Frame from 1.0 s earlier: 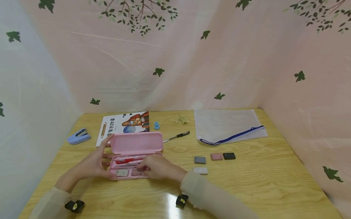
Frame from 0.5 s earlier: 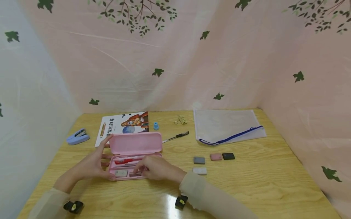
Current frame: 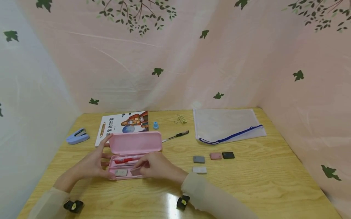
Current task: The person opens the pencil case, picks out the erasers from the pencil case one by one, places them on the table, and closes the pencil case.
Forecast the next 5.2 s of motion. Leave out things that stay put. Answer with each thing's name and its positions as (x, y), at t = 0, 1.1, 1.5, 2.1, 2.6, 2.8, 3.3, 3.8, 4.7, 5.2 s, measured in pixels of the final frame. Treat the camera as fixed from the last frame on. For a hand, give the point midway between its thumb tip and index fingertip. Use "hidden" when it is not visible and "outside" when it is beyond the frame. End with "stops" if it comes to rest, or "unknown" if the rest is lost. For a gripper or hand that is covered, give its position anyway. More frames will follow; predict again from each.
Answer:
pink eraser: (136, 172) (207, 162) (217, 168) stops
right hand: (138, 170) (209, 158) (220, 165) (220, 163) (205, 159) (190, 159) (141, 163) (130, 168) (119, 175) (118, 174)

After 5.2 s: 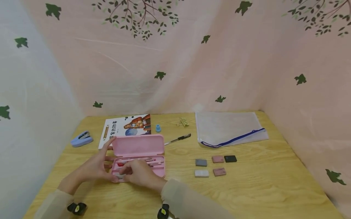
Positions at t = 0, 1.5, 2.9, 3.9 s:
pink pencil case: (138, 158) (138, 158) (139, 158) (137, 166)
pale gray-green eraser: (122, 176) (142, 163) (236, 170) hidden
left hand: (118, 157) (118, 156) (118, 156) (119, 167)
right hand: (121, 176) (146, 160) (238, 165) (176, 150)

